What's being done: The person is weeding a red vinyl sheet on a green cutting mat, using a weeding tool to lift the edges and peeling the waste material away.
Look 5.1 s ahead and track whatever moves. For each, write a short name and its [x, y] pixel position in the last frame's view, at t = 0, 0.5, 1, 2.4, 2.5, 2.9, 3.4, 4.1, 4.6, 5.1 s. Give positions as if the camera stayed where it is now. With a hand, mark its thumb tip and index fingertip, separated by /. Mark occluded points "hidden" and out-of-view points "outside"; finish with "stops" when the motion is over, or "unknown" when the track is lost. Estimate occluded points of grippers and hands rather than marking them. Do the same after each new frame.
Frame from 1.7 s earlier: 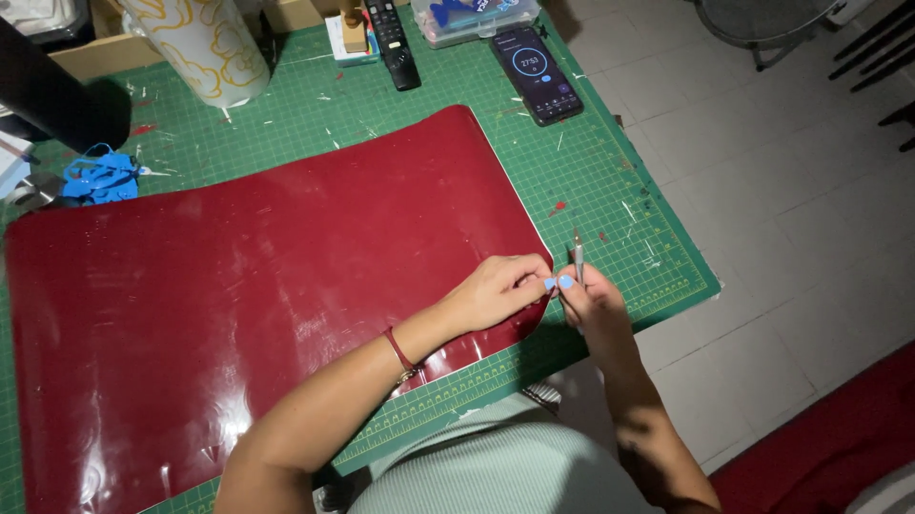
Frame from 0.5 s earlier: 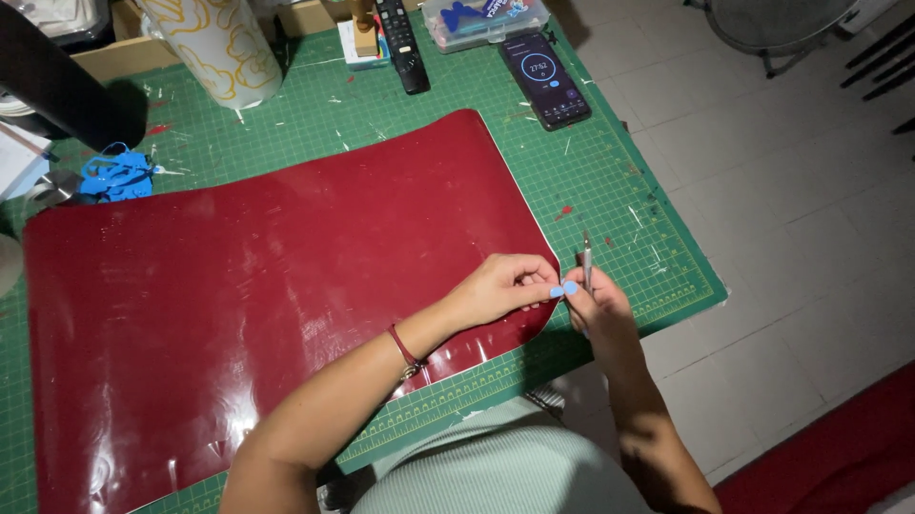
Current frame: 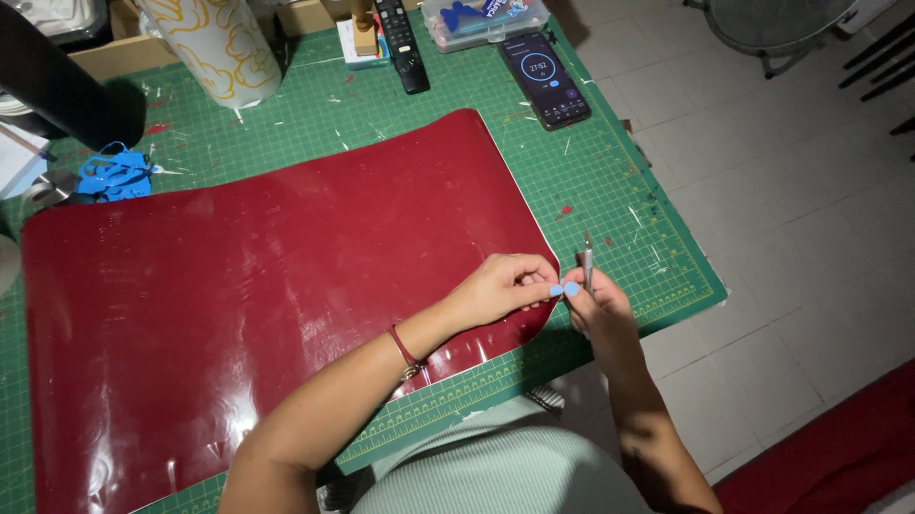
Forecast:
red vinyl sheet with white backing: [283, 307] [283, 308] [281, 308] [283, 307] [284, 305] [286, 306] [285, 303] [291, 307] [320, 290] [372, 267]
silver craft knife (weeding tool): [588, 267] [589, 268] [589, 267] [589, 269] [587, 271] [596, 296] [598, 299] [596, 303] [621, 304] [625, 315]
left hand: [557, 293]/[557, 290] [557, 293]/[555, 291] [554, 291]/[555, 289] [552, 288]/[550, 289] [550, 290]/[550, 289] [556, 300]/[556, 292] [556, 302]/[564, 300] [566, 320]/[556, 314] [543, 317]/[554, 315] [544, 358]/[556, 312]
right hand: [570, 283]/[563, 284] [565, 284]/[561, 283] [566, 284]/[562, 283] [563, 290]/[559, 286] [564, 286]/[560, 285] [580, 302]/[580, 302] [581, 303]/[585, 310] [583, 310]/[590, 310] [603, 301]/[603, 298] [603, 312]/[599, 291]

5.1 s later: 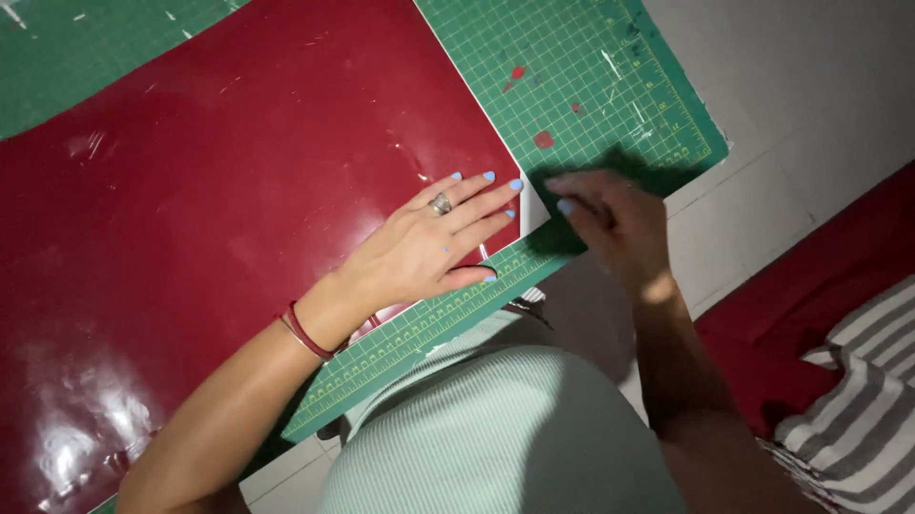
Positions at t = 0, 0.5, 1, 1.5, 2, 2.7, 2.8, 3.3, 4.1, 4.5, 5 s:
red vinyl sheet with white backing: [243, 214] [231, 215] [222, 218] [158, 247] [150, 276] stops
silver craft knife (weeding tool): [589, 206] [544, 202] [520, 230] [518, 206] [520, 210] [522, 189] [521, 187] [517, 181] [521, 181] [525, 180] [529, 181]
left hand: [494, 279]/[503, 219] [491, 271]/[490, 220] [464, 210]/[502, 173] [474, 199]/[487, 173] [480, 190]/[472, 175] [474, 188]/[480, 173] [476, 188]/[476, 176] [479, 184]/[470, 167] [469, 187]/[471, 144] [467, 188]/[470, 142] [461, 190]/[462, 143]
right hand: [562, 206]/[555, 179] [549, 215]/[528, 187] [525, 229]/[507, 198] [530, 214]/[515, 189] [521, 218]/[511, 195] [517, 202]/[514, 182] [517, 194]/[514, 175] [519, 193]/[513, 178] [520, 190]/[514, 172] [524, 192]/[517, 172] [530, 192]/[525, 171]

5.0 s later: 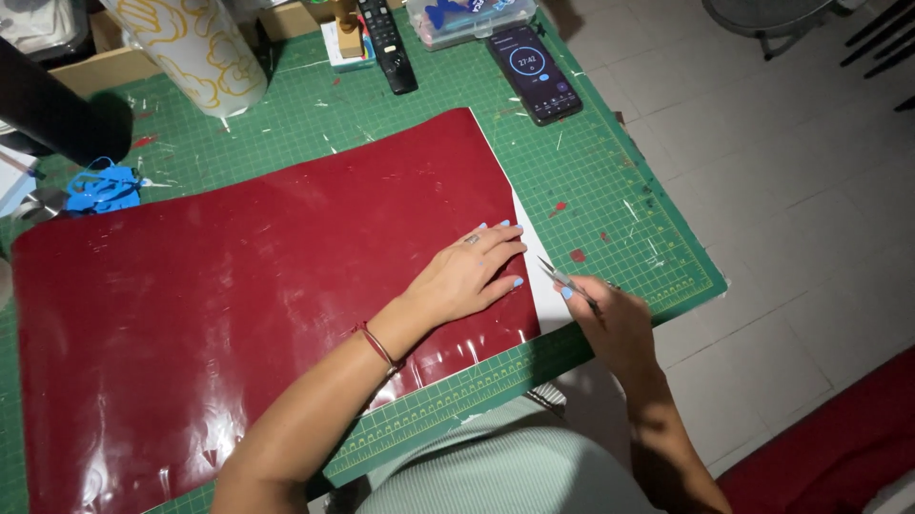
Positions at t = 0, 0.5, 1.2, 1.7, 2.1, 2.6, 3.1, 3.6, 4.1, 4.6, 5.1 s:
red vinyl sheet with white backing: [274, 311] [274, 310] [289, 295] [291, 295] [290, 293] [288, 295] [286, 296] [283, 298] [279, 306] stops
silver craft knife (weeding tool): [570, 286] [572, 287] [562, 281] [544, 275] [544, 276] [544, 276] [544, 277] [544, 276] [578, 236] stops
left hand: [518, 282]/[522, 249] [514, 262]/[519, 249] [501, 262]/[517, 236] [501, 243]/[501, 238] [501, 244]/[501, 223] [500, 235]/[498, 217] [491, 239]/[484, 214] [475, 231]/[467, 215] [469, 238]/[464, 205] [460, 222]/[457, 189] [452, 220]/[454, 185]
right hand: [571, 292]/[567, 278] [566, 290]/[563, 282] [554, 287]/[550, 274] [541, 281]/[538, 270] [542, 281]/[536, 268] [542, 282]/[537, 265] [542, 284]/[537, 268] [539, 282]/[545, 273] [577, 239]/[578, 238] [490, 290]/[503, 253] [499, 306]/[499, 265]

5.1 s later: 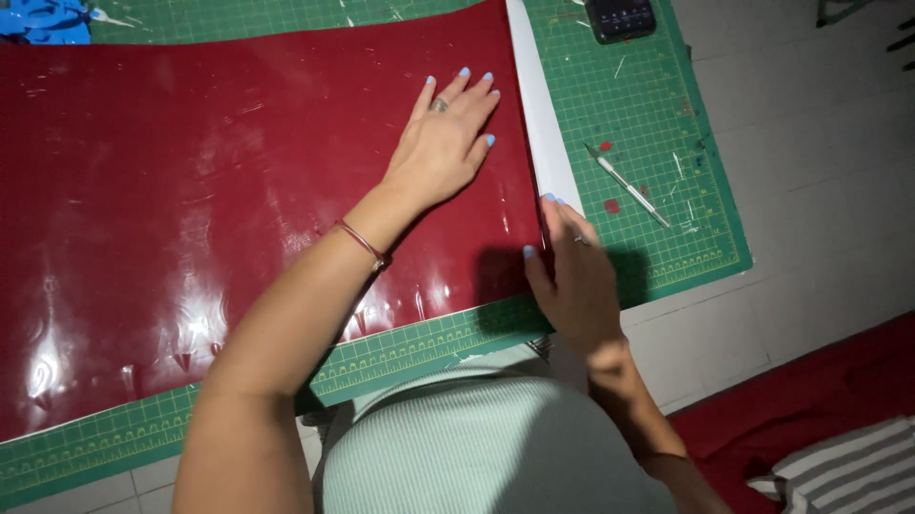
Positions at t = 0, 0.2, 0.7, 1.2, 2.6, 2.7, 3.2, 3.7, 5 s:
red vinyl sheet with white backing: [272, 200] [273, 197] [255, 205] [269, 207] [267, 208] [266, 205] [264, 204] [276, 202] [291, 200]
left hand: [487, 137]/[497, 94] [487, 133]/[496, 102] [491, 37]/[466, 81] [451, 51]/[446, 38] [455, 29]/outside [460, 2]/outside outside outside unknown
right hand: [531, 247]/[542, 201] [517, 248]/[524, 207] [503, 264]/[488, 227] [474, 292]/[503, 215] [532, 276]/[532, 262] [535, 275]/[533, 262] [545, 278]/[543, 263] [578, 274]/[619, 223] [592, 270]/[582, 233]

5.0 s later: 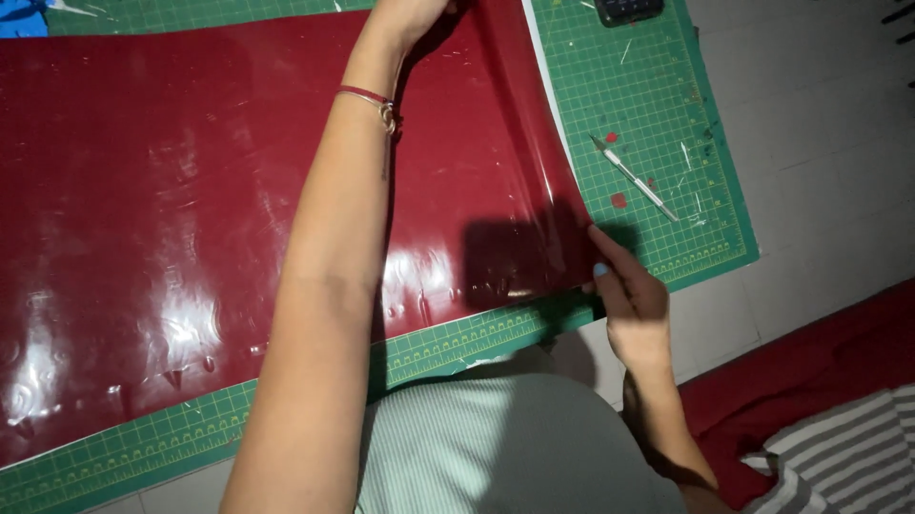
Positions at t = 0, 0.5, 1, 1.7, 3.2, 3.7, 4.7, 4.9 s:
red vinyl sheet with white backing: [286, 207] [277, 205] [260, 220] [246, 220] [238, 224] [242, 219] stops
right hand: [604, 272]/[593, 233] [570, 279]/[581, 242] [573, 277]/[581, 243] [581, 285]/[565, 242] [577, 285]/[561, 259] [534, 174]/[561, 184] [503, 49]/[519, 55] [521, 90]/[533, 97]

